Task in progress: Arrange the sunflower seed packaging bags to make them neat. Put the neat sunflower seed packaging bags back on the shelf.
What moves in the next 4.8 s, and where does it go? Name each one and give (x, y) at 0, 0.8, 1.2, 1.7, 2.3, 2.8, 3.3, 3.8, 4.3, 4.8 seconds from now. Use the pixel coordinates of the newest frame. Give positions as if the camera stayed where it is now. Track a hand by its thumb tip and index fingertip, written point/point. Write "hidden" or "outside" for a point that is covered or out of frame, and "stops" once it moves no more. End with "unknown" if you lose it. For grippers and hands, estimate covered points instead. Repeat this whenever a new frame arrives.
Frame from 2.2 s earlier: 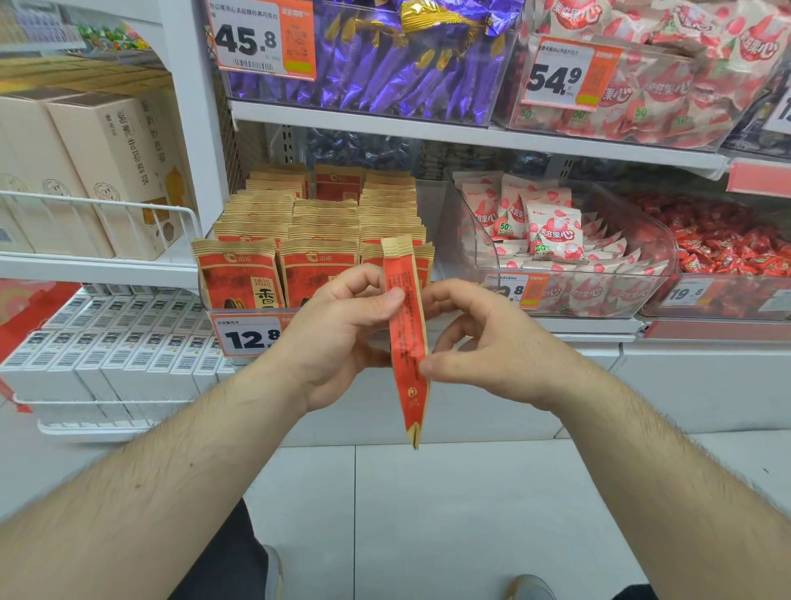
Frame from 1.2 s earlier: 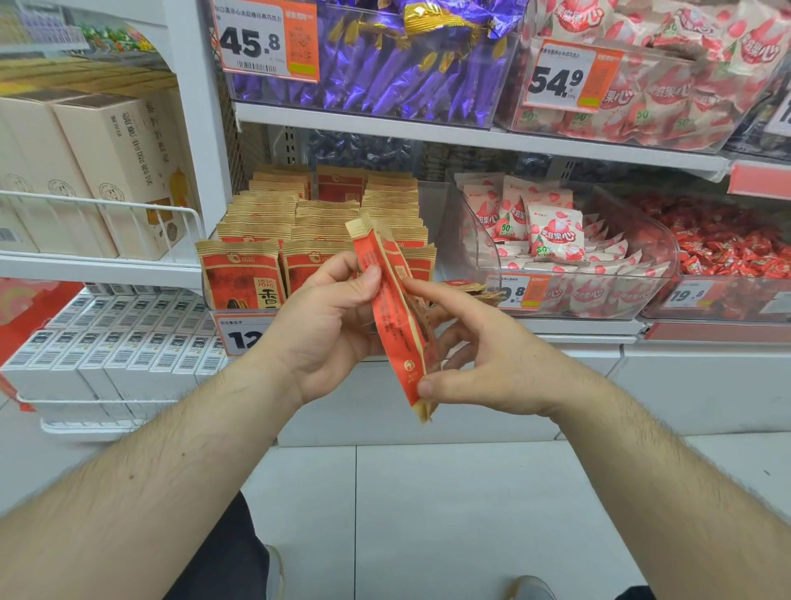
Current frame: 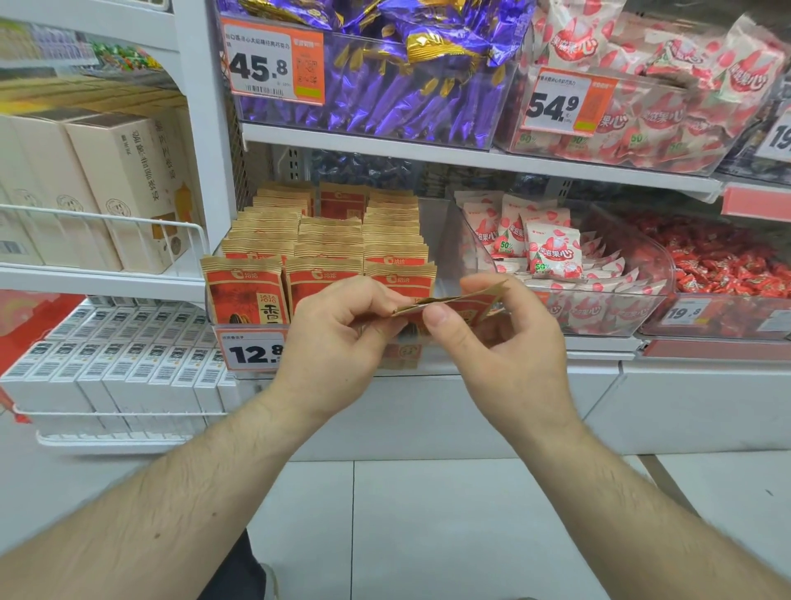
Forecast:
red and tan sunflower seed bag: (442, 315) (431, 322) (436, 296) (440, 152) (342, 174) (336, 208) (333, 211) (342, 206) stops
red and tan sunflower seed bag: hidden hidden hidden hidden hidden hidden hidden hidden (347, 222) (413, 161)
left hand: (400, 312)/(405, 309) (394, 307)/(389, 308) (399, 313)/(388, 264) (340, 188)/(323, 151) (355, 232)/(334, 208) (356, 236)/(333, 222) (352, 224)/(334, 224) (346, 211)/(335, 223) (343, 209)/(334, 221) (340, 213)/(331, 222)
right hand: (433, 307)/(453, 289) (451, 296)/(444, 300) (490, 280)/(473, 283) (492, 170)/(469, 149) (378, 174)/(371, 176) (351, 201)/(349, 201) (343, 188)/(339, 192) (326, 187)/(333, 201) (357, 201)/(355, 212) (488, 138)/(461, 149)

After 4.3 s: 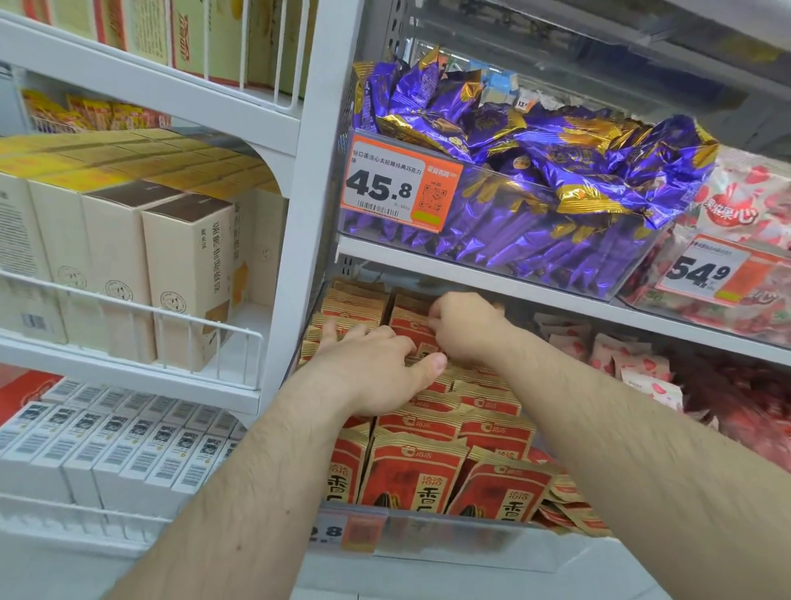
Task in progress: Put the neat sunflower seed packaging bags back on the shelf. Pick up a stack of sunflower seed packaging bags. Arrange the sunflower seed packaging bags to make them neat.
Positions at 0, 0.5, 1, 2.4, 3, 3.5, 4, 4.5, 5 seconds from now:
red and tan sunflower seed bag: (424, 341) (539, 316) (569, 458) (579, 570) (562, 543) (558, 536) (556, 518) (583, 543) outside
left hand: (442, 352)/(414, 344) (438, 358)/(412, 348) (546, 381)/(533, 402) outside/(562, 572) (538, 590)/(545, 541) (537, 581)/(541, 536) (536, 555)/(524, 496) outside/(546, 561) outside
right hand: (441, 321)/(434, 331) (645, 314)/(613, 324) (677, 398)/(641, 410) (639, 544)/(612, 567) (611, 586)/(587, 561) outside/(590, 563) outside/(595, 560) outside/(577, 530) outside/(605, 598)

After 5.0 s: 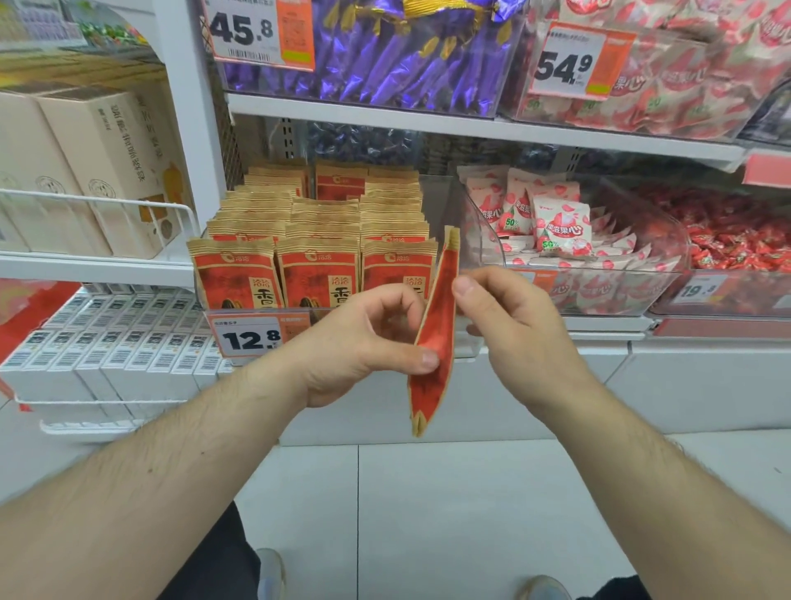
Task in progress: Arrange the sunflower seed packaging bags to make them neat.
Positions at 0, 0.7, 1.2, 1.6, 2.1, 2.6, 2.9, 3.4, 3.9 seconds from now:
red and tan sunflower seed bag: (435, 332) (424, 342) (418, 337) (414, 329) (404, 305) (414, 297) (415, 282) (420, 296) (439, 333)
left hand: (438, 368)/(419, 333) (426, 301)/(435, 304) (425, 298)/(437, 300) (417, 290)/(432, 281) (395, 266)/(417, 253) (388, 255)/(402, 259) (375, 251)/(392, 264) (402, 297)/(383, 282) (419, 330)/(403, 313)
right hand: (452, 281)/(442, 299) (440, 286)/(438, 313) (420, 319)/(434, 308) (412, 351)/(432, 303) (417, 398)/(418, 301) (413, 386)/(428, 285) (396, 376)/(433, 268) (419, 318)/(467, 255) (502, 264)/(483, 295)

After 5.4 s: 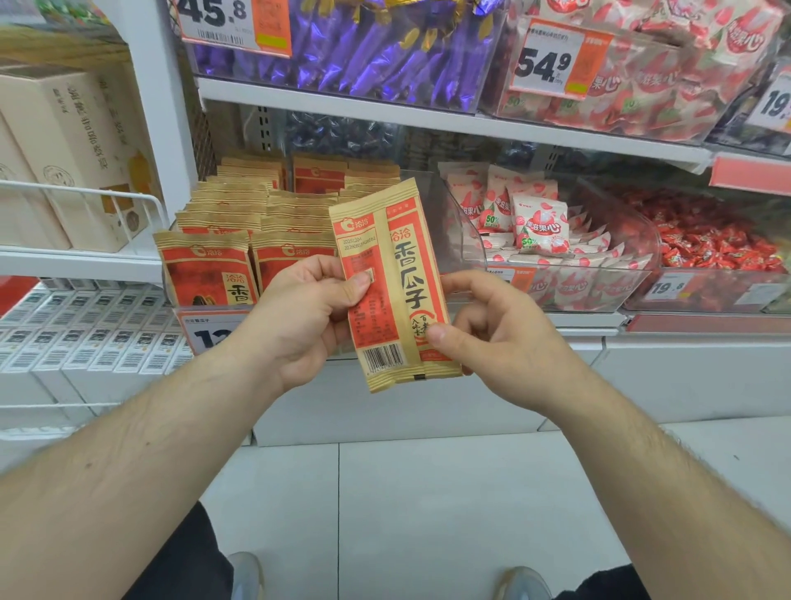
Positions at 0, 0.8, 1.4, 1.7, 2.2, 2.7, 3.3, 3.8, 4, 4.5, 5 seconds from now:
red and tan sunflower seed bag: (395, 286) (393, 293) (391, 333) (404, 354) (408, 354) (406, 354) (383, 319) (383, 322) (382, 322) (386, 311) (386, 289)
left hand: (371, 277)/(365, 270) (382, 282)/(363, 265) (406, 310)/(377, 308) (429, 346)/(402, 333) (412, 320)/(414, 324) (423, 331)/(418, 317) (385, 284)/(399, 279) (388, 281)/(401, 276) (385, 280)/(403, 272) (381, 275)/(393, 277) (365, 292)/(349, 289)
right hand: (423, 327)/(427, 293) (388, 383)/(379, 296) (392, 307)/(391, 353) (428, 287)/(440, 365) (425, 289)/(417, 345) (416, 321)/(410, 346) (406, 414)/(387, 307) (414, 412)/(382, 311) (412, 410)/(385, 311) (390, 397)/(397, 260) (368, 358)/(453, 217)

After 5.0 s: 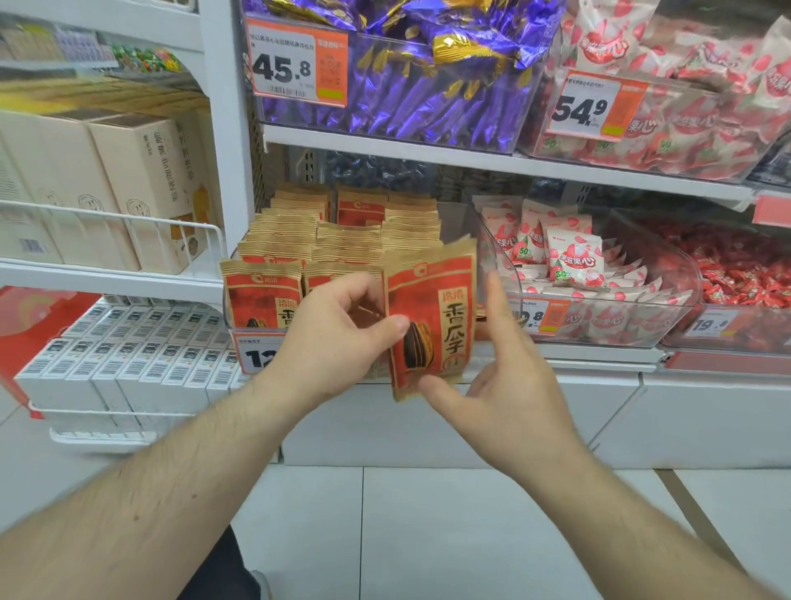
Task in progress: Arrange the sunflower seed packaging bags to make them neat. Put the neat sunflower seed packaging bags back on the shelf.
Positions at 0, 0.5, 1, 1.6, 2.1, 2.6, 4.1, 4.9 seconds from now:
red and tan sunflower seed bag: (430, 319) (434, 340) (433, 340) (448, 263) (364, 134) (341, 203) hidden (353, 211)
red and tan sunflower seed bag: hidden hidden hidden hidden hidden hidden (349, 177) (418, 325)
left hand: (409, 321)/(394, 318) (410, 338)/(401, 343) (408, 333)/(406, 337) (393, 313)/(386, 266) (347, 236)/(334, 219) (347, 243)/(342, 252) (344, 240)/(341, 246) (405, 326)/(404, 298)
right hand: (411, 384)/(497, 255) (446, 335)/(450, 329) (456, 329)/(449, 329) (517, 250)/(498, 254) (410, 116)/(393, 120) (361, 192)/(354, 188) (380, 155)/(369, 155) (445, 233)/(433, 235)

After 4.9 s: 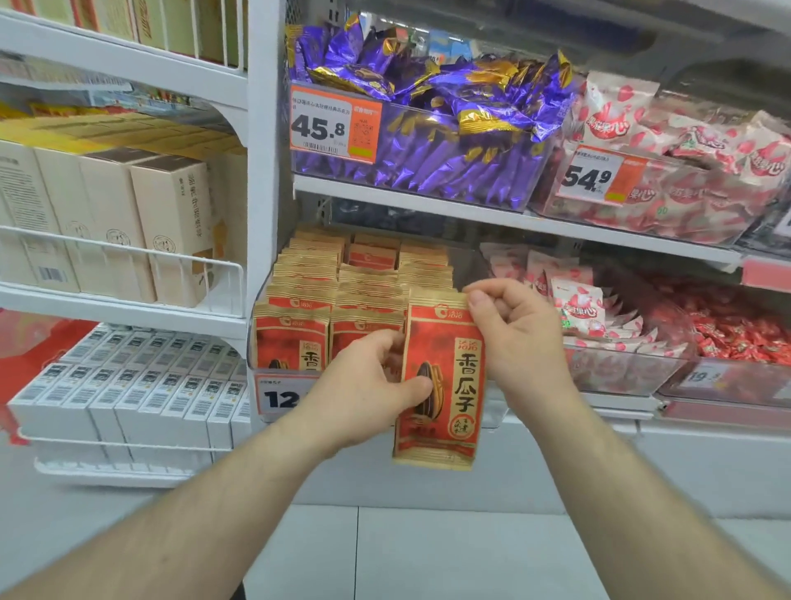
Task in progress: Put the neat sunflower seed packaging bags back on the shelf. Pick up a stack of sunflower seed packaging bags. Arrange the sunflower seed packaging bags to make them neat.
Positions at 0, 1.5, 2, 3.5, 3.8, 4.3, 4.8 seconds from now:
red and tan sunflower seed bag: (441, 379) (439, 386) (423, 356) (410, 363) (405, 374) (422, 419) (423, 418)
left hand: (429, 379)/(428, 351) (416, 382)/(424, 376) (397, 354)/(406, 352) (397, 356)/(379, 357) (415, 357)/(397, 365) (435, 407)/(420, 400) (435, 393)/(428, 390)
right hand: (469, 291)/(460, 295) (479, 332)/(467, 316) (459, 358)/(445, 354) (416, 441)/(406, 328) (409, 459)/(397, 337) (432, 362)/(437, 402) (435, 373)/(428, 380)

